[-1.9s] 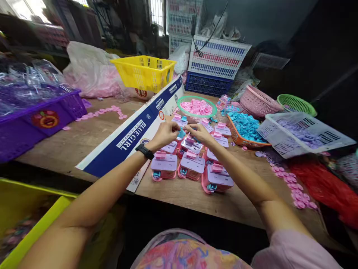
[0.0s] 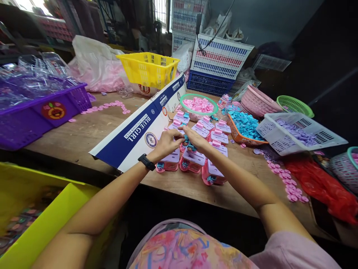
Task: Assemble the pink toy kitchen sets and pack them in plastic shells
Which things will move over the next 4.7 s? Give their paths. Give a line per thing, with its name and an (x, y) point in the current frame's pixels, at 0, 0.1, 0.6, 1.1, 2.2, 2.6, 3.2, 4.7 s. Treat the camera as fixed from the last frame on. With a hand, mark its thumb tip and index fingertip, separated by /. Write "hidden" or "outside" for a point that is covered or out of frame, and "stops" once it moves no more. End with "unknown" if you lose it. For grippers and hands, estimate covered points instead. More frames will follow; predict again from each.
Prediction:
small blue toy scoop: hidden hidden (184, 142) (174, 148) stops
left hand: (186, 139)/(185, 142) (184, 141)/(184, 143) (181, 142)/(184, 144) (166, 150)/(177, 148) (204, 148)/(198, 144) (213, 136)/(204, 132) (212, 116)/(210, 117) (215, 122)/(216, 122)
right hand: (181, 124)/(177, 129) (180, 126)/(176, 134) (178, 134)/(180, 141) (176, 147)/(176, 149) (198, 127)/(196, 128) (206, 123)/(206, 120) (212, 114)/(210, 117) (223, 116)/(220, 116)

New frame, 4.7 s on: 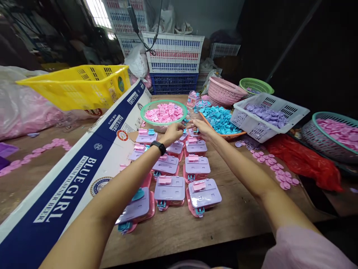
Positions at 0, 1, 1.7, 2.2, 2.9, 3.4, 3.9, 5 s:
handful of blue toy pieces: hidden hidden hidden hidden (225, 131) (213, 133) (210, 127) hidden
left hand: (185, 132)/(186, 131) (169, 143)/(176, 142) (167, 149)/(178, 146) (167, 149)/(178, 147) (191, 134)/(193, 133) (210, 127)/(204, 129) (197, 123)/(200, 123) (198, 132)/(203, 133)
right hand: (192, 121)/(189, 122) (178, 139)/(179, 140) (192, 124)/(191, 127) (217, 133)/(218, 129) (216, 120)/(210, 122) (205, 133)/(199, 125) (203, 123)/(203, 124) (202, 126)/(202, 126)

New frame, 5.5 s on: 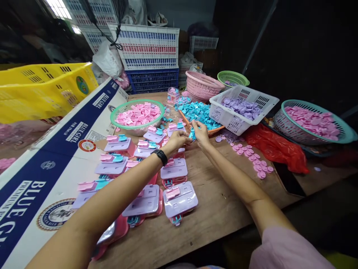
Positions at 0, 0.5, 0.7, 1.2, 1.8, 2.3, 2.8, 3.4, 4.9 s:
small blue toy scoop: hidden hidden hidden hidden hidden (179, 157) (147, 159) (147, 167) (145, 166)
handful of blue toy pieces: (193, 134) (190, 139) (188, 140) hidden hidden (182, 162) hidden hidden (149, 200)
left hand: (197, 140)/(190, 138) (182, 134)/(178, 135) (182, 136)/(180, 139) (167, 148)/(177, 143) (168, 149)/(177, 150) (186, 164)/(178, 161) (149, 169)/(145, 160) (128, 182)/(149, 169) (145, 202)/(146, 202)
right hand: (193, 117)/(189, 125) (183, 138)/(181, 133) (182, 139)/(180, 137) (179, 138)/(178, 139) (179, 138)/(180, 140) (177, 146)/(174, 145) (149, 161)/(154, 158) (150, 163)/(150, 164) (128, 185)/(132, 166)

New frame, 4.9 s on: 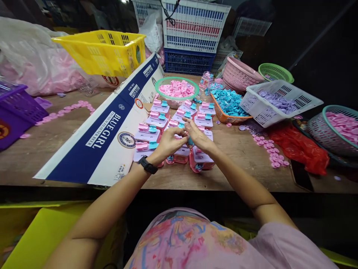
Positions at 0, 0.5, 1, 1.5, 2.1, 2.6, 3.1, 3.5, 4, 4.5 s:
left hand: (190, 139)/(189, 141) (182, 135)/(181, 140) (175, 152)/(187, 144) (176, 149)/(186, 144) (184, 143)/(192, 140) (186, 141)/(194, 139) (177, 130)/(184, 131) (177, 128)/(183, 130) (181, 127)/(187, 129) (199, 133)/(206, 131)
right hand: (185, 122)/(180, 119) (183, 137)/(183, 136) (185, 139)/(185, 141) (206, 117)/(204, 121) (224, 116)/(224, 113) (223, 112)/(225, 109) (231, 108)/(233, 106) (233, 107)/(236, 104) (233, 103)/(237, 101) unknown

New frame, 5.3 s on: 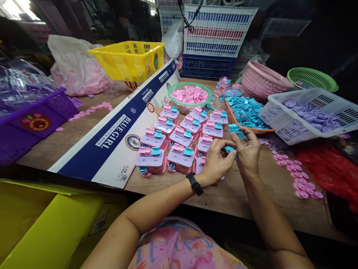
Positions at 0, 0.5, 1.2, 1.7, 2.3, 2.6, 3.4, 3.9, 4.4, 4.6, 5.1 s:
handful of blue toy pieces: (235, 136) (239, 145) (236, 136) (241, 118) hidden hidden hidden hidden (226, 141) (238, 155) (235, 163)
left hand: (235, 152)/(236, 148) (226, 148)/(221, 137) (233, 117)/(226, 126) (231, 109)/(230, 116) (216, 120)/(223, 122) (215, 112)/(221, 113) (203, 143)/(218, 142) (202, 145)/(217, 146) (204, 144)/(214, 148) (215, 149)/(221, 150) (219, 165)/(222, 168)
right hand: (230, 133)/(238, 129) (240, 138)/(237, 134) (230, 134)/(227, 128) (235, 114)/(232, 115) (229, 112)/(225, 115) (234, 113)/(228, 112) (225, 137)/(220, 137) (221, 137)/(217, 137) (223, 141)/(221, 139) (231, 143)/(228, 148) (222, 155)/(219, 159)

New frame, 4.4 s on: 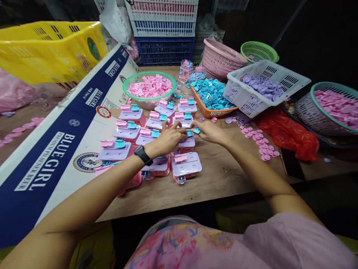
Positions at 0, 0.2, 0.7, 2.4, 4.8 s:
handful of blue toy pieces: (196, 131) (208, 143) (206, 153) hidden hidden
left hand: (174, 141)/(186, 141) (185, 144)/(191, 143) (191, 161)/(195, 162) (182, 170)/(195, 158) (184, 167)/(193, 159)
right hand: (194, 132)/(192, 130) (199, 134)/(199, 139) (192, 150)/(192, 153) (212, 104)/(212, 99) (259, 73)/(263, 66)

